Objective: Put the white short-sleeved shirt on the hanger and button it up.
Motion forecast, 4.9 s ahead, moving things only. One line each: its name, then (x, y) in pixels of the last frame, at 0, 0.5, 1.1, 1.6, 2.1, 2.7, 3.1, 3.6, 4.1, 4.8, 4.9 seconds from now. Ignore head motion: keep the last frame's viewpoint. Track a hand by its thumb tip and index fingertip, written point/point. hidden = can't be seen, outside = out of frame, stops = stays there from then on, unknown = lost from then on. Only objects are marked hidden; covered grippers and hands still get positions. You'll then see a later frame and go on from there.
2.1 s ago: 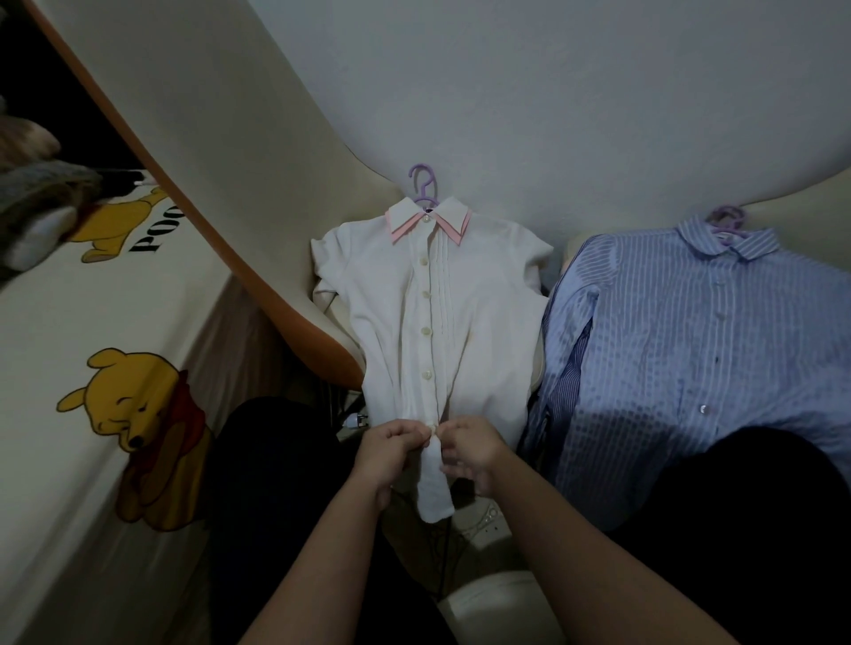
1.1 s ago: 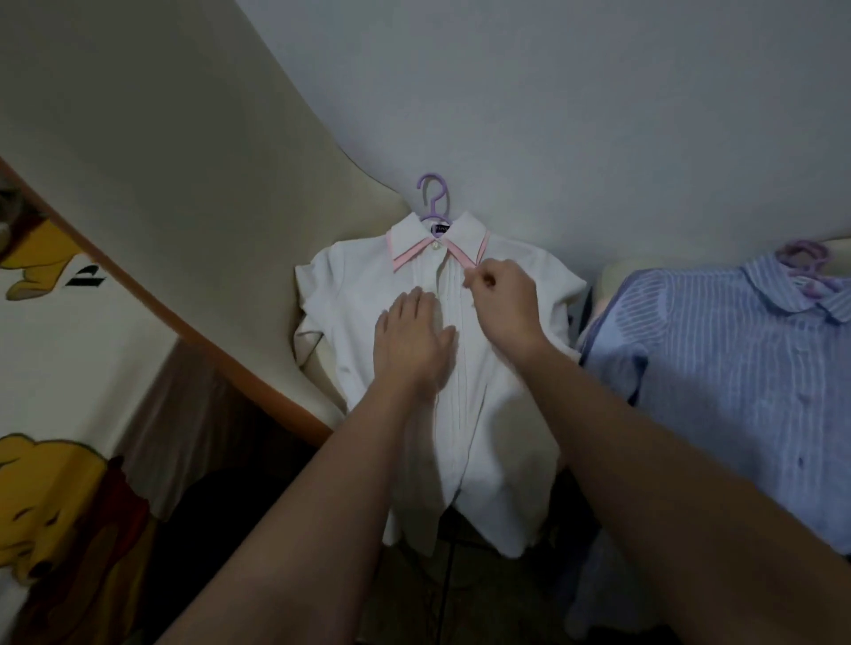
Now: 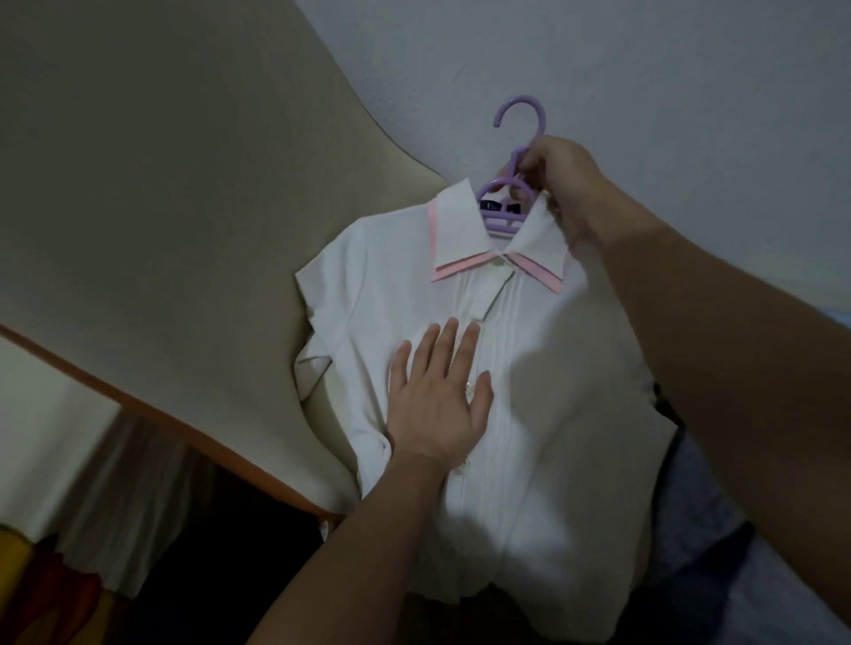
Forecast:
white short-sleeved shirt with pink-trimmed collar on hanger: (499, 399) (518, 415) hidden hidden hidden hidden outside outside outside outside outside
left hand: (480, 372)/(466, 327) (494, 378)/(472, 298) unknown
right hand: (522, 175)/(510, 177) outside/(579, 50) unknown

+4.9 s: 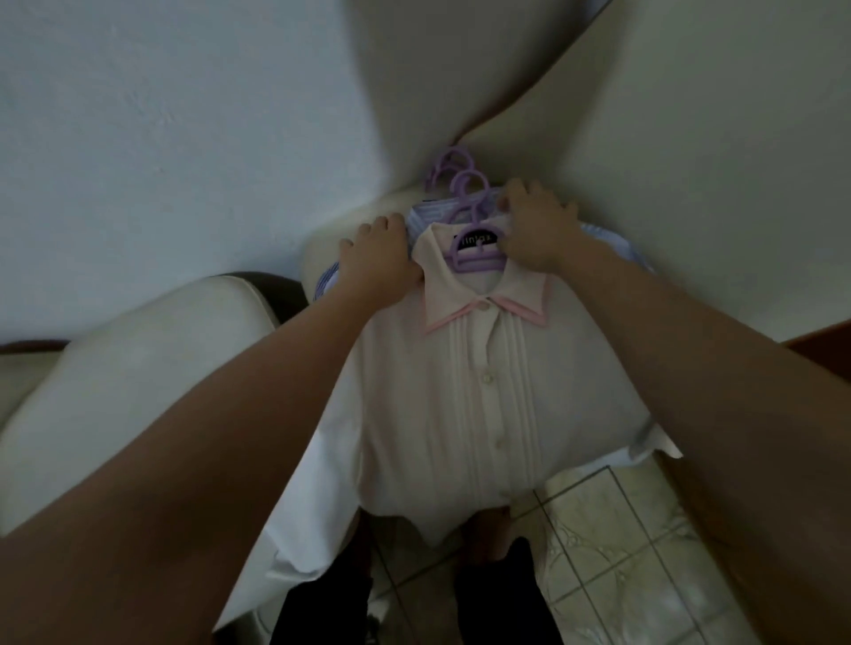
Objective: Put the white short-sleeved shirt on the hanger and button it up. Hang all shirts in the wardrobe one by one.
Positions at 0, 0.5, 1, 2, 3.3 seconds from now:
white short-sleeved shirt with pink-trimmed collar on hanger: (479, 388) (478, 367) (496, 363) hidden hidden
light blue striped shirt on hanger: (432, 213) (616, 232) (418, 187) hidden hidden
left hand: (415, 258)/(396, 236) (411, 241)/(395, 251) (431, 204)/(406, 215) unknown
right hand: (501, 243)/(508, 202) (485, 207)/(516, 191) (522, 160)/(563, 166) unknown

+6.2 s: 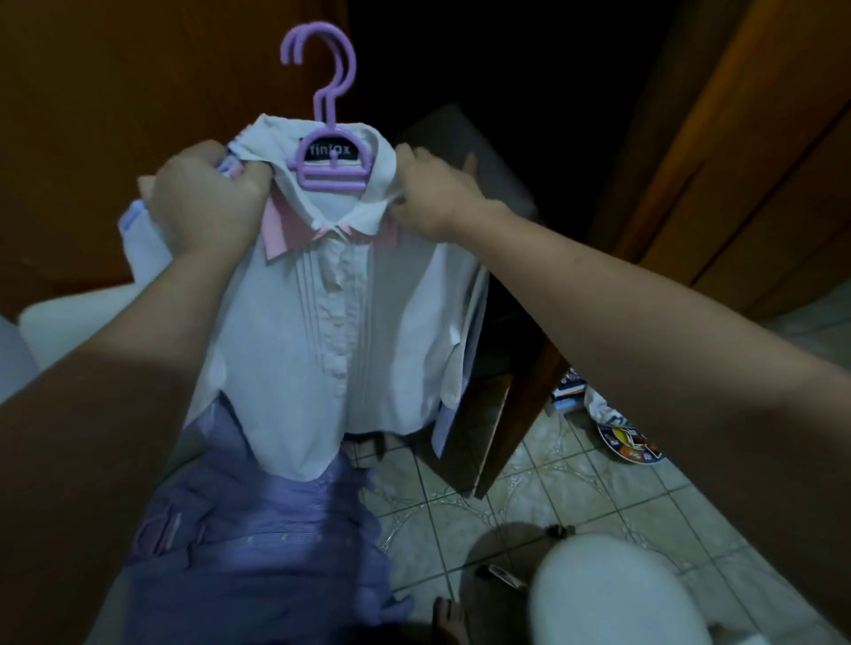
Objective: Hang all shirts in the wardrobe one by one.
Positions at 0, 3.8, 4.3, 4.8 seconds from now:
white short-sleeved shirt with pink-trimmed collar on hanger: (339, 319) outside outside outside
light blue striped shirt on hanger: (455, 399) outside stops
right hand: (393, 201)/(402, 169) outside unknown

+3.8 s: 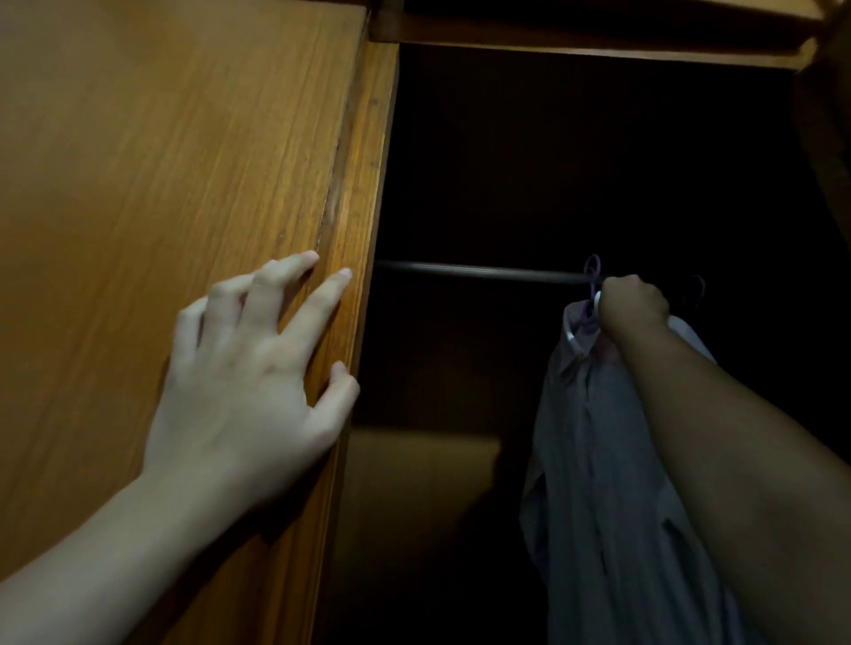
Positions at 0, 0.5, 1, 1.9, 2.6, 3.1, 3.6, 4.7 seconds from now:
white short-sleeved shirt with pink-trimmed collar on hanger: (612, 485) (613, 503) (614, 524) hidden hidden hidden hidden hidden
light blue striped shirt on hanger: (725, 612) (734, 627) (745, 644) hidden hidden hidden hidden hidden

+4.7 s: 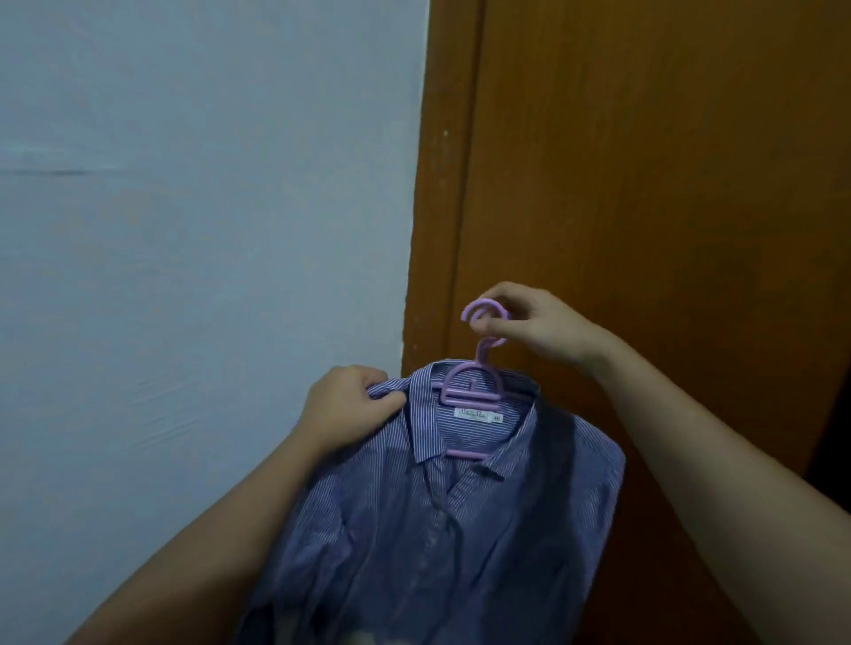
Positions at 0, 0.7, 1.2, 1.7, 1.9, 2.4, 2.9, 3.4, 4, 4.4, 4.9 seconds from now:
dark blue pinstriped shirts on hangers: (445, 532) (604, 550) (718, 552) outside outside outside outside outside outside outside outside
left hand: (394, 392)/(368, 407) (564, 393)/(553, 339) (677, 362)/(631, 370) outside outside outside outside outside outside outside outside
right hand: (477, 323)/(475, 317) (608, 298)/(615, 305) outside outside unknown

